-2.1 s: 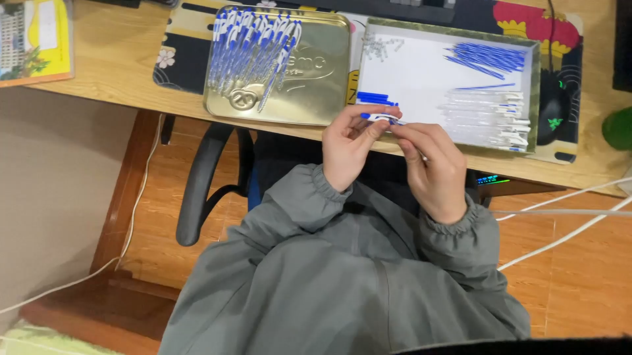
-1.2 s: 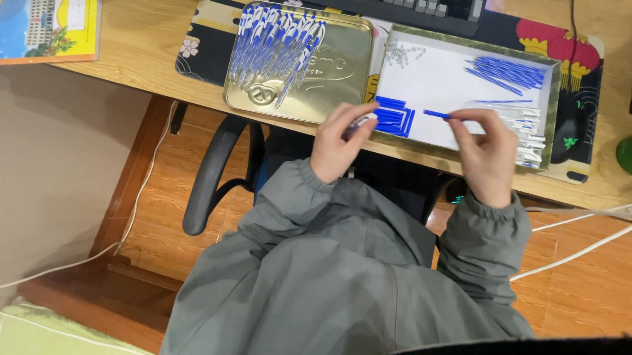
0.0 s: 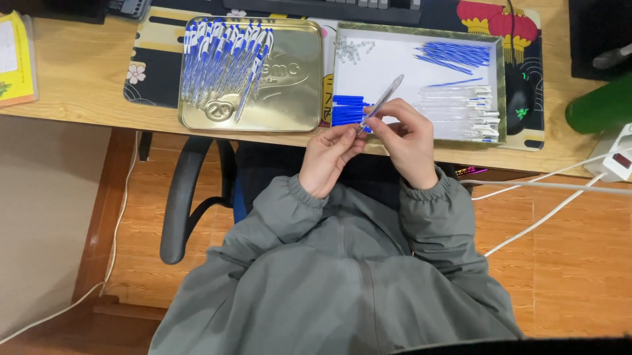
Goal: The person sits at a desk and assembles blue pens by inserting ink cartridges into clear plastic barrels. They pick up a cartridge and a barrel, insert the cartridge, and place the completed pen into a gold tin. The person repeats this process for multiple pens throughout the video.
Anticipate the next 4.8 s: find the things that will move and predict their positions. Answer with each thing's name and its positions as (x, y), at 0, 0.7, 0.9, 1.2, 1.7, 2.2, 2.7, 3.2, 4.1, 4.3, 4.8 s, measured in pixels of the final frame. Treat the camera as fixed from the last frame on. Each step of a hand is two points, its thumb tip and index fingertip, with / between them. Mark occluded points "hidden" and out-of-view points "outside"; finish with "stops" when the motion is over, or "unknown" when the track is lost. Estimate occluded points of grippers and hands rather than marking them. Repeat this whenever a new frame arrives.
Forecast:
clear pen barrel with white clip: (381, 102) (512, 93) (443, 86) (429, 46) (403, 22) (356, 72) (446, 51) (472, 106) hidden hidden hidden
clear pen barrel with white clip: hidden hidden hidden hidden hidden hidden hidden hidden hidden (253, 64) (355, 103)
thin blue ink cartridge: hidden (388, 130) (384, 120) (380, 114) (366, 105) (339, 99) (448, 56) hidden hidden hidden hidden
left hand: (351, 131)/(358, 126) (370, 148)/(375, 142) (367, 146)/(370, 136) (367, 146)/(370, 138) (359, 143)/(362, 133) (346, 133)/(348, 128) (365, 146)/(372, 137) (361, 143)/(370, 140) (270, 81)/(265, 74) (266, 83)/(260, 69) (320, 119)/(338, 104)
right hand: (367, 118)/(368, 110) (487, 99)/(481, 101) (411, 105)/(405, 92) (403, 70)/(396, 70) (379, 55)/(376, 61) (343, 93)/(340, 100) (448, 60)/(461, 69) (480, 113)/(476, 99) (481, 77)/(464, 77) (457, 94)/(441, 96) (414, 111)/(405, 91)

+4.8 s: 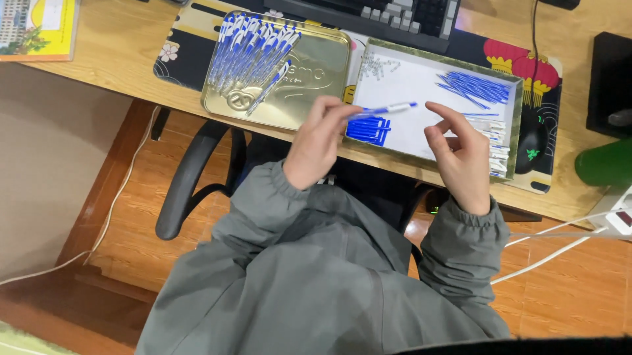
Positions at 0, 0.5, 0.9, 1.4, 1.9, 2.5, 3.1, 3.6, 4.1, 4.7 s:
clear pen barrel with white clip: (377, 110) (379, 147) (370, 156) (365, 139) (357, 132) (354, 147) (356, 153) (326, 124) (321, 123) (422, 110)
blue pen plunger: (412, 105) (384, 108) (363, 111) (336, 115) (338, 119) (367, 135) (392, 148) (375, 130) (373, 129) hidden
thin metal pin tool: hidden hidden (418, 141) (403, 151) (397, 153) (390, 155) hidden hidden hidden hidden
left hand: (341, 121)/(361, 108) (375, 152)/(388, 136) (369, 149)/(371, 132) (352, 129)/(352, 108) (355, 132)/(355, 112) (372, 150)/(371, 131) (377, 155)/(378, 144) (342, 119)/(345, 106) (339, 118)/(339, 107) (376, 132)/(383, 128)
right hand: (434, 127)/(428, 107) (400, 137)/(396, 131) (419, 128)/(398, 122) (395, 142)/(385, 136) (375, 148)/(365, 142) (415, 144)/(394, 136) (409, 144)/(410, 140) (384, 134)/(382, 125) (398, 127)/(383, 119) (407, 120)/(405, 107)

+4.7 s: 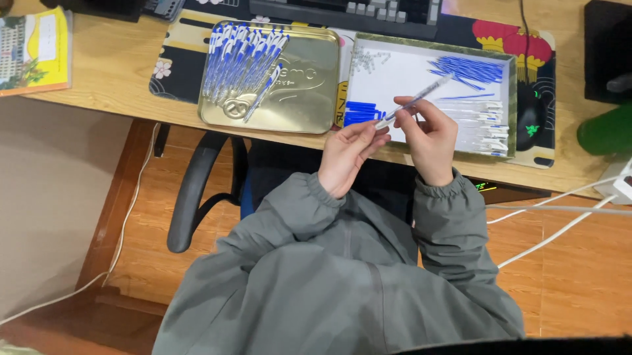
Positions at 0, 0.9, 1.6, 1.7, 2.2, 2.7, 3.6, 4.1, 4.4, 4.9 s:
clear pen barrel with white clip: (414, 101) (505, 102) (411, 142) (411, 144) (463, 117) (468, 120) (477, 126) hidden hidden hidden
clear pen barrel with white clip: (264, 92) (264, 92) (264, 92) (264, 92) (264, 92) (264, 92) (273, 82) (289, 85) (343, 119) (364, 129)
blue pen plunger: hidden hidden hidden hidden hidden hidden hidden (301, 69) (349, 101) (337, 111)
thin blue ink cartridge: hidden (401, 118) (383, 132) (384, 136) (442, 106) (468, 76) hidden hidden hidden hidden
thin metal pin tool: hidden hidden hidden hidden hidden hidden hidden hidden (401, 133) (378, 138)
left hand: (371, 126)/(377, 122) (382, 145)/(386, 141) (379, 109)/(387, 96) (382, 113)/(387, 104) (377, 62)/(371, 63) (365, 73)/(364, 61) (287, 86)/(285, 77) (299, 83)/(300, 64) (337, 114)/(359, 100) (352, 123)/(357, 112)
right hand: (401, 111)/(397, 99) (489, 106)/(478, 106) (382, 139)/(382, 137) (381, 142)/(383, 140) (438, 112)/(445, 116) (470, 77)/(492, 78) (481, 132)/(485, 125) (450, 94)/(438, 98) (420, 117)/(410, 127) (392, 130)/(378, 130)

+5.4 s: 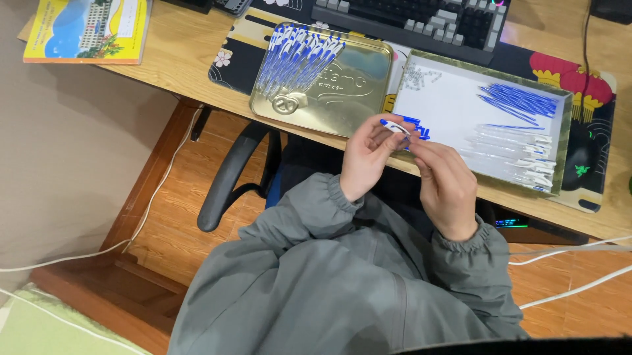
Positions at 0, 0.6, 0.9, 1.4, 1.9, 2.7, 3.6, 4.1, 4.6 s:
clear pen barrel with white clip: (403, 133) (403, 137) (414, 160) (409, 153) (391, 131) (406, 167) (527, 133) (563, 143) (488, 154)
blue pen plunger: (384, 122) (397, 131) (433, 159) (474, 161) (444, 142) stops
thin blue ink cartridge: hidden hidden hidden hidden hidden hidden (452, 170) (447, 152) (449, 147)
left hand: (401, 134)/(400, 116) (409, 140)/(410, 124) (425, 163)/(428, 147) (412, 154)/(426, 140) (395, 134)/(403, 117) (398, 133)/(407, 119) (431, 186)/(440, 180) (428, 178)/(436, 167) (430, 167)/(438, 153)
right hand: (419, 155)/(411, 146) (462, 159)/(446, 153) (434, 162)/(440, 146) (501, 165)/(502, 161) (437, 151)/(441, 147) (420, 157)/(417, 149) (509, 132)/(502, 138) (519, 139)/(510, 133) (453, 155)/(451, 148)

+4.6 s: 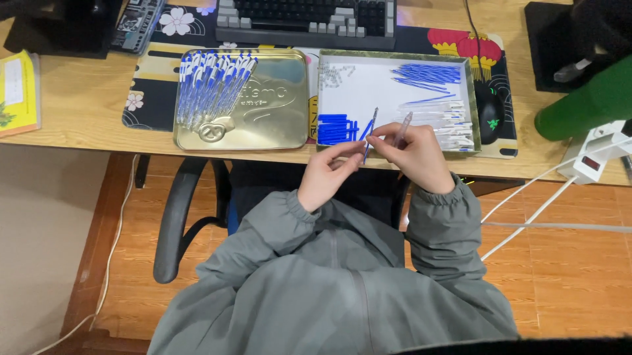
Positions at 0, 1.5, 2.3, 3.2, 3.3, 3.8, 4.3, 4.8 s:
clear pen barrel with white clip: (402, 133) hidden (443, 124) hidden hidden hidden hidden hidden
clear pen barrel with white clip: hidden hidden hidden (239, 94) (239, 94) (249, 90) (358, 147) (342, 126)
blue pen plunger: hidden hidden hidden hidden hidden hidden (379, 142) (353, 116)
thin blue ink cartridge: (370, 135) (424, 87) hidden hidden hidden hidden hidden hidden
left hand: (360, 157)/(363, 142) (336, 96)/(332, 91) (381, 156)/(365, 142) (260, 118)/(255, 108) (256, 116)/(252, 105) (242, 116)/(247, 91) (353, 159)/(358, 140) (348, 135)/(350, 121)
right hand: (375, 141)/(372, 136) (438, 89)/(447, 92) (457, 126)/(445, 122) (446, 124)/(440, 122) (448, 124)/(441, 123) (452, 94)/(438, 94) (356, 149)/(352, 141) (389, 119)/(368, 117)

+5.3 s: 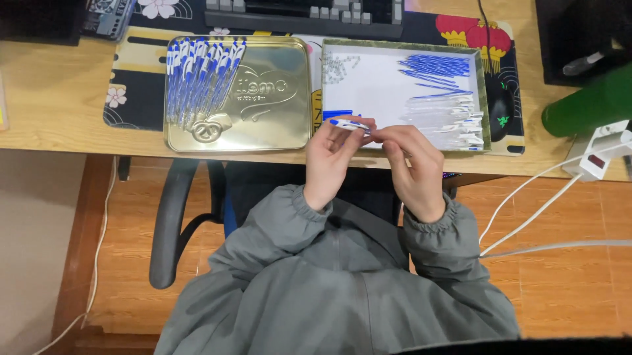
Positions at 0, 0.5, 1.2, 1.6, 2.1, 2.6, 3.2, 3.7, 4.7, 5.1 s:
clear pen barrel with white clip: (357, 127) (350, 121) (351, 130) (357, 130) (348, 128) (353, 154) (367, 168) (355, 158) (335, 140) (386, 97)
blue pen plunger: (334, 122) (323, 120) (328, 130) (329, 129) (328, 123) (355, 128) (388, 160) (431, 136) (348, 128) hidden
left hand: (361, 130)/(364, 117) (352, 125)/(346, 111) (351, 130)/(350, 120) (353, 131)/(350, 118) (352, 128)/(349, 111) (359, 143)/(368, 129) (375, 159)/(388, 163) (329, 133)/(346, 138) (288, 123)/(301, 112) (351, 137)/(354, 124)
right hand: (387, 138)/(373, 132) (380, 146)/(367, 129) (379, 148)/(365, 134) (362, 155)/(355, 137) (363, 160)/(356, 139) (410, 157)/(388, 155) (395, 155)/(394, 151) (462, 129)/(457, 129) (365, 134)/(356, 128) (381, 122)/(373, 109)

